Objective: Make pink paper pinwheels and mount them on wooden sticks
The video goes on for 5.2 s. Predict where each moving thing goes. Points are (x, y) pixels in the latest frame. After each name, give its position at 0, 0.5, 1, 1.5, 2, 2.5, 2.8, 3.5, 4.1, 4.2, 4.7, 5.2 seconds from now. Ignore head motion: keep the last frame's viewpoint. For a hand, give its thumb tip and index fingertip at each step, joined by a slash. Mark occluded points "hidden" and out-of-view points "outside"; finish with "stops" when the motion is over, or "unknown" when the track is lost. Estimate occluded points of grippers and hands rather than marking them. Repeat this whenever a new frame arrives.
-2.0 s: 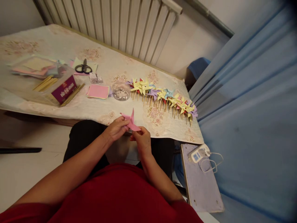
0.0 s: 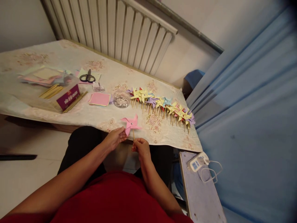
pink paper pinwheel on a wooden stick: (131, 125) (134, 125) (136, 128) (134, 127) (134, 130) (134, 129) (133, 129) (134, 130) (136, 128) (137, 127) (139, 118) (144, 107)
left hand: (126, 128)/(126, 131) (137, 140)/(134, 140) (140, 142)/(136, 144) (137, 144)/(132, 145) (137, 149)/(133, 150) (137, 148)/(133, 149) (136, 148)/(132, 149) (136, 150)/(133, 150) (137, 149)/(134, 150) (138, 147)/(135, 148) (139, 135)/(135, 136) (142, 121)/(139, 123)
right hand: (134, 140)/(134, 142) (135, 141)/(136, 142) (136, 144)/(136, 146) (132, 150)/(132, 151) (132, 153)/(133, 153) (132, 152)/(133, 153) (131, 152)/(132, 153) (132, 153)/(133, 154) (134, 151)/(134, 153) (134, 149)/(134, 151) (136, 140)/(136, 141) (139, 124)/(139, 126)

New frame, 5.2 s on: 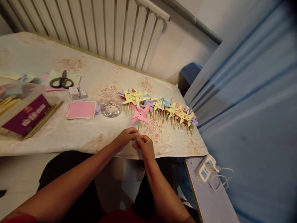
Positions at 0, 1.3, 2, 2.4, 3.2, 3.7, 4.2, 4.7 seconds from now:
pink paper pinwheel on a wooden stick: (141, 115) (132, 107) (140, 114) (141, 115) (139, 115) (138, 115) (143, 115) (143, 115)
left hand: (140, 134)/(137, 137) (132, 122)/(130, 125) (137, 130)/(134, 132) (138, 130)/(134, 133) (138, 130)/(134, 133) (138, 130)/(134, 133) (136, 127)/(133, 130) (135, 127)/(133, 129)
right hand: (136, 139)/(137, 140) (133, 124)/(135, 126) (140, 118)/(142, 120) (141, 118)/(142, 121) (140, 118)/(141, 121) (145, 118)/(144, 119) (155, 117)/(156, 116) (153, 117)/(154, 114)

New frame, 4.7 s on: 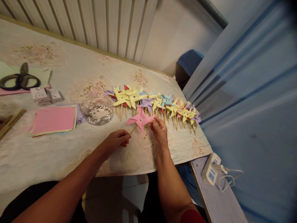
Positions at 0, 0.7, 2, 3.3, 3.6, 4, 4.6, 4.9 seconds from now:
right hand: (154, 123)/(154, 117) (153, 123)/(156, 117) (146, 127)/(146, 125) stops

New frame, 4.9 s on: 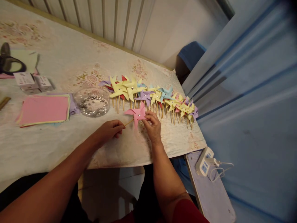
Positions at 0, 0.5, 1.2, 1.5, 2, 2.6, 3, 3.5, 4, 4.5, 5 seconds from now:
pink paper pinwheel on a wooden stick: (139, 115) (139, 115) (139, 115) (132, 107) (123, 102) (129, 103) (120, 105) (116, 106) stops
left hand: (125, 128)/(124, 130) (126, 128)/(124, 130) (125, 127)/(123, 129) (125, 125)/(123, 127) (124, 123)/(123, 125) (118, 119)/(117, 118) (106, 107)/(109, 112) (105, 107)/(109, 112) (107, 109)/(108, 115) (105, 108)/(109, 114) (108, 108)/(110, 115)
right hand: (142, 119)/(142, 119) (141, 119)/(142, 118) (151, 116)/(150, 115) (156, 115)/(154, 118) (121, 130)/(121, 129) (123, 129)/(124, 129) (121, 132)/(121, 130) stops

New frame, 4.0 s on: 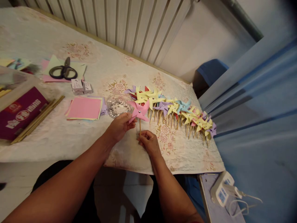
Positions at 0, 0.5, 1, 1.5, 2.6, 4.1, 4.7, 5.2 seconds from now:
left hand: (134, 114)/(133, 119) (133, 113)/(134, 118) (134, 113)/(134, 119) (132, 113)/(132, 116) (135, 117)/(130, 115) (138, 119)/(135, 122) (138, 119)/(137, 123) (134, 121)/(132, 120)
right hand: (139, 137)/(138, 136) (139, 137)/(139, 135) (139, 137)/(139, 136) (146, 134)/(146, 133) (144, 135)/(144, 135) stops

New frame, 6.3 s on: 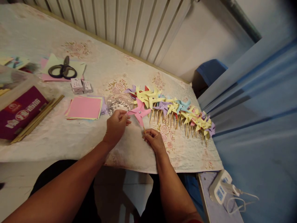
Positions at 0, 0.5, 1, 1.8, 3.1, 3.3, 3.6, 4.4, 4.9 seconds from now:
left hand: (128, 115)/(127, 113) (129, 116)/(129, 116) (130, 116)/(129, 115) (127, 115)/(128, 113) (132, 116)/(134, 114) (133, 117)/(135, 115) (131, 115)/(131, 112) (128, 117)/(132, 109) (128, 116)/(130, 108)

